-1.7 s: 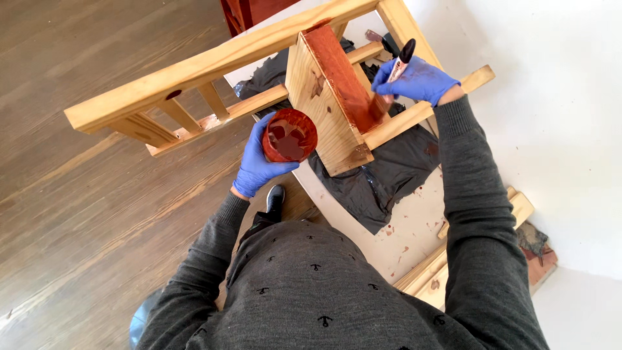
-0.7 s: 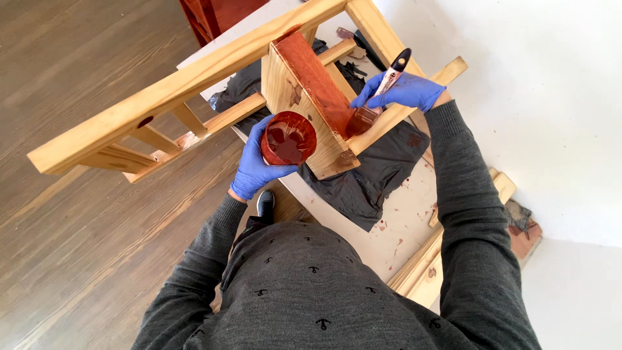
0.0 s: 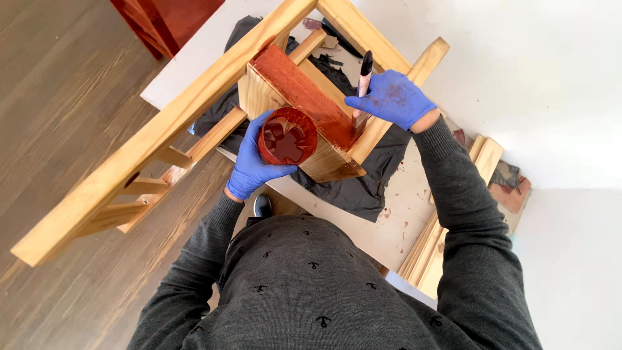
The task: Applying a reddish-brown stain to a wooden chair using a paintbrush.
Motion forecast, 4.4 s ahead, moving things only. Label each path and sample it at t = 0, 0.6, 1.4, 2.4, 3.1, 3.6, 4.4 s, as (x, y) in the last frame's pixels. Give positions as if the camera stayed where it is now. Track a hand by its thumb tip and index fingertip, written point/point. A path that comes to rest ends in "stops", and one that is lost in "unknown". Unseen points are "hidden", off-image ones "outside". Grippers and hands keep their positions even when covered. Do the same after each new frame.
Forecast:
red-stained plastic cup: (288, 137) (293, 132) (282, 132) (277, 138) (280, 136) (287, 137) (332, 157)
paintbrush with black-tipped handle: (362, 94) (363, 103) (374, 95) (307, 149) (323, 142) (337, 142) (397, 156)
left hand: (298, 171)/(273, 111) (298, 165)/(284, 108) (290, 169)/(271, 106) (290, 174)/(270, 110) (290, 171)/(269, 109) (296, 169)/(276, 109) (341, 182)/(314, 132)
right hand: (338, 108)/(357, 110) (346, 108)/(359, 128) (354, 99)/(367, 109) (295, 158)/(291, 141) (311, 150)/(306, 129) (321, 151)/(317, 127) (380, 167)/(377, 141)

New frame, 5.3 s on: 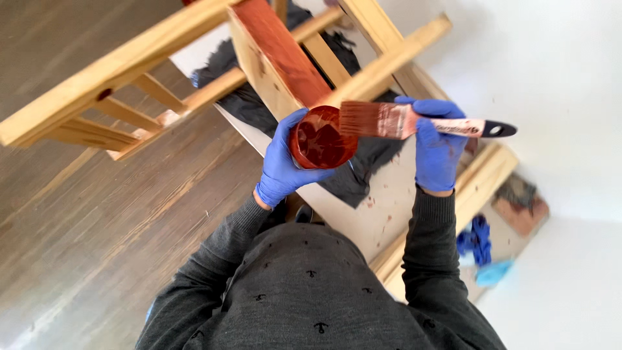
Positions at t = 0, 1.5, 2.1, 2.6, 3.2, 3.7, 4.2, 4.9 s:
red-stained plastic cup: (323, 138) (387, 195) (399, 195) stops
paintbrush with black-tipped handle: (418, 122) (450, 217) (422, 213) (408, 208) stops
left hand: (336, 174)/(306, 114) (376, 213)/(387, 181) (374, 213)/(385, 179) (349, 204)/(347, 174) (322, 204)/(317, 178) (303, 196)/(292, 175) (285, 192)/(273, 174) (228, 237)/(218, 231)
right hand: (410, 113)/(416, 106) (452, 231)/(445, 221) (429, 231)/(417, 219) (413, 220)/(410, 218) (415, 217)/(409, 213) (416, 215)/(406, 212) (388, 224)/(379, 220) (315, 206)/(321, 207)

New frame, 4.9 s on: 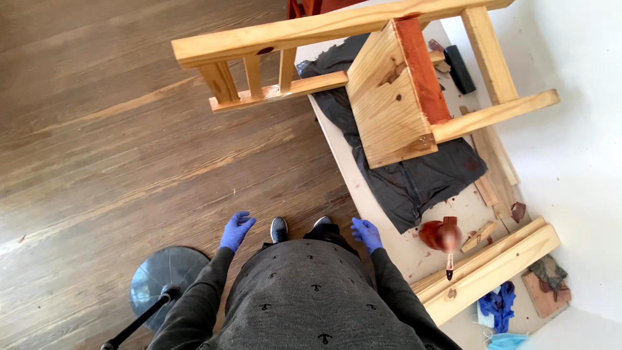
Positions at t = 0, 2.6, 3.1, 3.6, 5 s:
partly stained pine chair: (421, 70) (416, 28) (433, 46) (451, 58) (438, 49)
left hand: (263, 215)/(254, 207) outside outside outside outside
right hand: (349, 218)/(352, 221) (461, 128)/(450, 116) (459, 145)/(449, 135) (483, 160)/(466, 146) (453, 147)/(445, 137)

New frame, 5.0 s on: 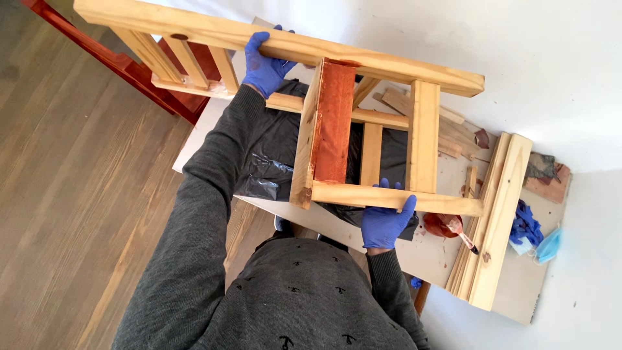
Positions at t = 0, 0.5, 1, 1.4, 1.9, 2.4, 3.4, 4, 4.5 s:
partly stained pine chair: (333, 122) (323, 112) (307, 106) (313, 103) (308, 100) (318, 102) (321, 120) stops
left hand: (268, 33)/(278, 29) (270, 21)/(281, 17) (260, 9)/(276, 10) (269, 8)/(283, 10) (270, 4)/(284, 8) (272, 8)/(286, 8) (212, 171)/(225, 174) (362, 269)/(354, 244) (439, 257)/(427, 213)
right hand: (410, 197)/(397, 188) (388, 198)/(377, 185) (351, 207)/(352, 186) (350, 198)/(356, 179) (341, 203)/(347, 183) (363, 194)/(363, 177) (351, 233)/(347, 220) (400, 294)/(396, 284) (459, 260)/(445, 254)

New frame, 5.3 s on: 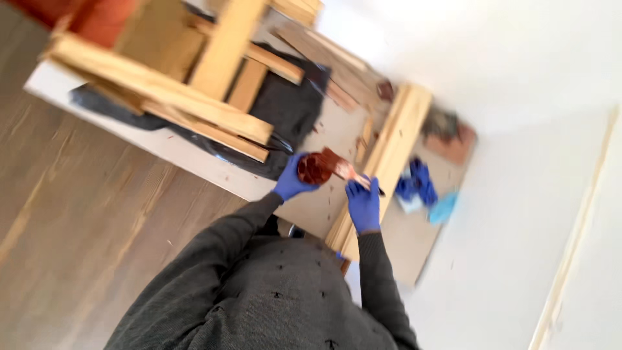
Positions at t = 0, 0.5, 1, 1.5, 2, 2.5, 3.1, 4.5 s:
red-stained plastic cup: (313, 169) (217, 188) (109, 206) (51, 199) (38, 161) (41, 134) (34, 120) (24, 106)
paintbrush with black-tipped handle: (350, 173) (278, 154) (179, 150) (45, 203) (16, 161) (36, 120) outside (89, 36)
left hand: (318, 186)/(308, 153) (241, 205)/(200, 176) (141, 222)/(78, 191) (93, 215)/(15, 178) (82, 181)/(2, 138) (84, 157)/(5, 111) (67, 151)/(6, 95) (47, 140)/(13, 93)
right hand: (373, 175)/(361, 173) (317, 144)/(298, 145) (214, 138)/(205, 137) (69, 187)/(67, 189) (49, 157)/(32, 154) (64, 114)/(54, 111) outside (95, 27)/(101, 26)

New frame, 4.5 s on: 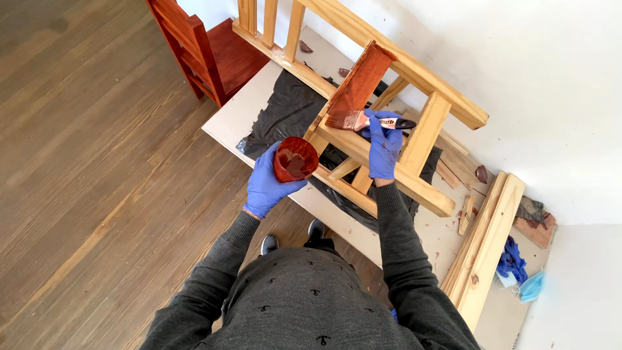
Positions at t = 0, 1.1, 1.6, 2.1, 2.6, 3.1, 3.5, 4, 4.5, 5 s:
red-stained plastic cup: (295, 159) (294, 161) (289, 153) (285, 151) (286, 155) (293, 156) (293, 158) (298, 162) stops
paintbrush with black-tipped handle: (369, 121) (364, 114) (365, 117) (377, 116) (377, 114) (382, 116) (395, 129) (367, 108) (403, 133) (371, 109)
left hand: (307, 188)/(283, 147) (306, 189)/(284, 148) (296, 181)/(279, 141) (294, 180)/(276, 139) (296, 183)/(279, 139) (300, 184)/(284, 140) (299, 185)/(285, 142) (304, 190)/(290, 146) (309, 192)/(293, 148) (310, 185)/(293, 143)
right hand: (373, 114)/(378, 114) (361, 103)/(369, 103) (363, 106)/(371, 106) (371, 104)/(379, 106) (370, 102)/(377, 103) (378, 106)/(384, 106) (385, 117)/(392, 118) (360, 100)/(368, 100) (389, 123)/(402, 124) (369, 100)/(372, 101)

